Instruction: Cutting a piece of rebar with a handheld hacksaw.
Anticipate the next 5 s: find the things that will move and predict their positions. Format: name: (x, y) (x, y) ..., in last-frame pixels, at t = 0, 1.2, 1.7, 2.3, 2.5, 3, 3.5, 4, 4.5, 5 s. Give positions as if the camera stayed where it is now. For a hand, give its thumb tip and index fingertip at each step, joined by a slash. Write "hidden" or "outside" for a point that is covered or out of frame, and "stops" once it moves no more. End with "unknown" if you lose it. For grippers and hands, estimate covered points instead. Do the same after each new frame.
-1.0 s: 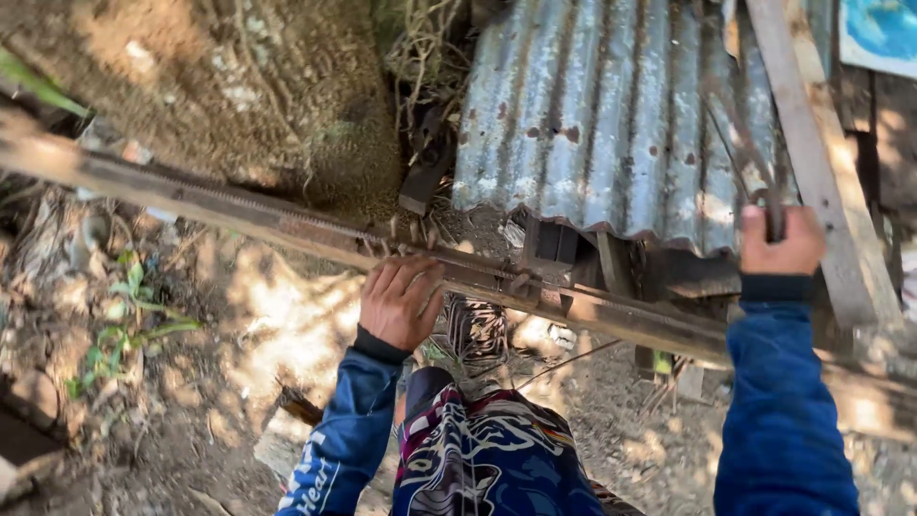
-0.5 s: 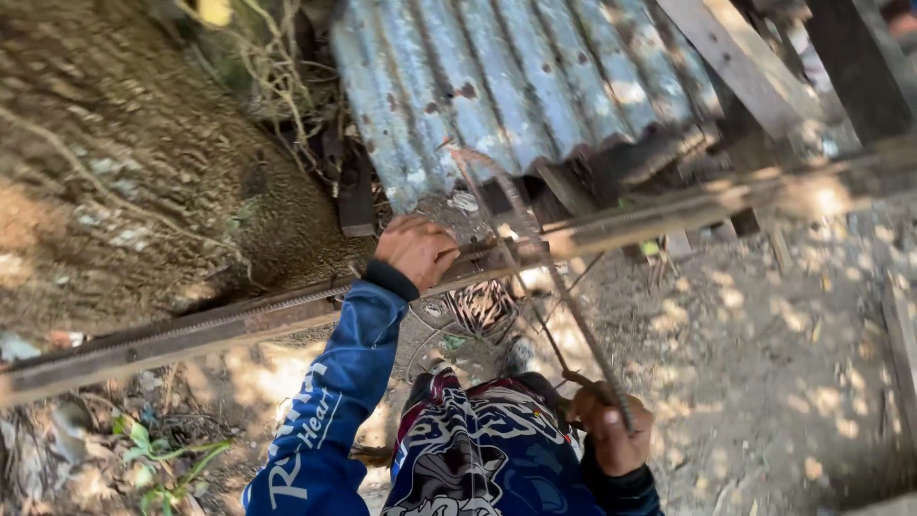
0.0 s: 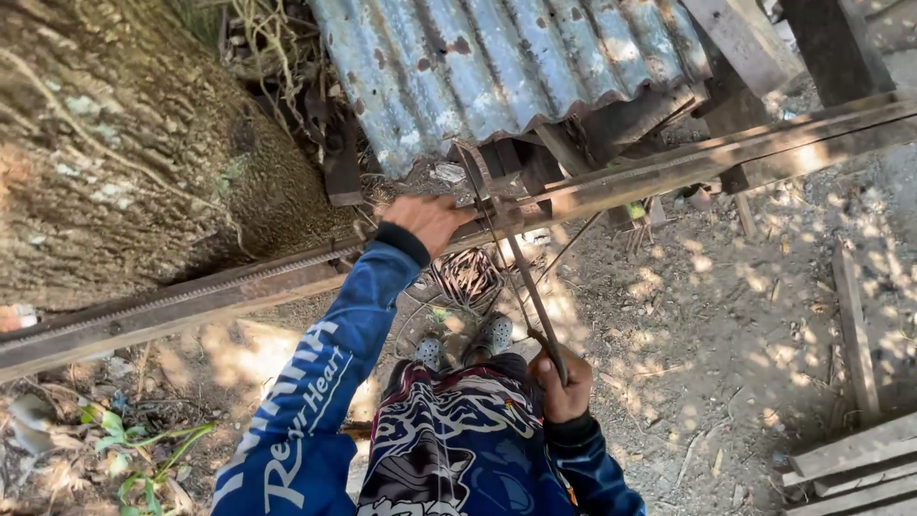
rusty metal-frame hacksaw: (519, 261) (517, 258) (476, 174) (507, 223) (496, 197) (495, 200) (512, 238) (523, 253) (524, 258) (502, 213)
left hand: (448, 220)/(472, 210) (455, 224)/(480, 209) (463, 224)/(479, 209) (460, 223)/(480, 209) (458, 225)/(479, 208) (458, 227)/(478, 209) (467, 230)/(470, 206) (467, 233)/(475, 209) (473, 235)/(475, 209) (468, 229)/(474, 212)
right hand: (544, 358)/(539, 375) (567, 361)/(549, 383) (516, 262)/(512, 296) (548, 324)/(542, 353) (538, 296)/(530, 326) (539, 302)/(529, 330) (558, 351)/(551, 376) (567, 366)/(558, 386) (569, 371)/(559, 393) (547, 322)/(543, 348)

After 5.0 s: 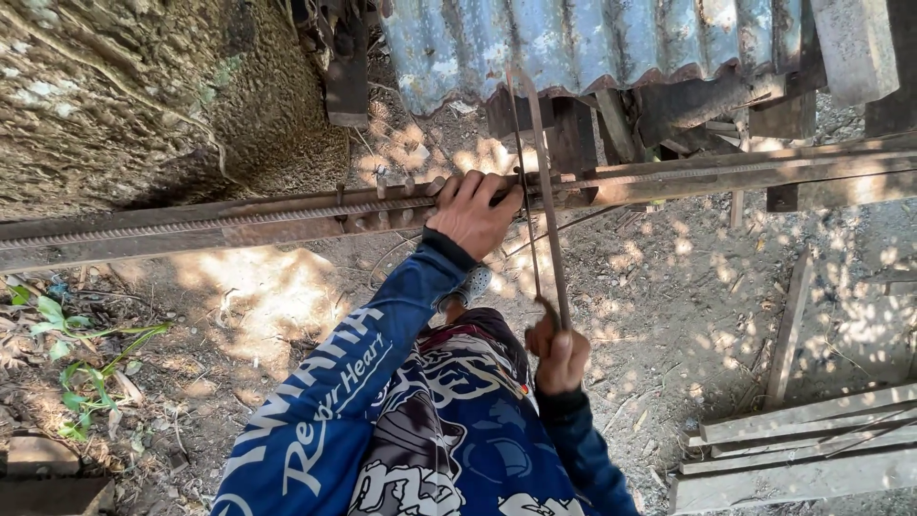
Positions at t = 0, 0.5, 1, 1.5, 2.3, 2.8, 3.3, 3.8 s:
rusty metal-frame hacksaw: (545, 201) (537, 125) (537, 131) (533, 148) (538, 183) (541, 177) (540, 155) (527, 144)
right hand: (569, 339)/(549, 357) (555, 250)/(538, 285) (553, 265)/(536, 294) (557, 287)/(542, 306) (558, 334)/(537, 348) (559, 326)/(537, 340) (560, 295)/(539, 317) (542, 261)/(529, 284)

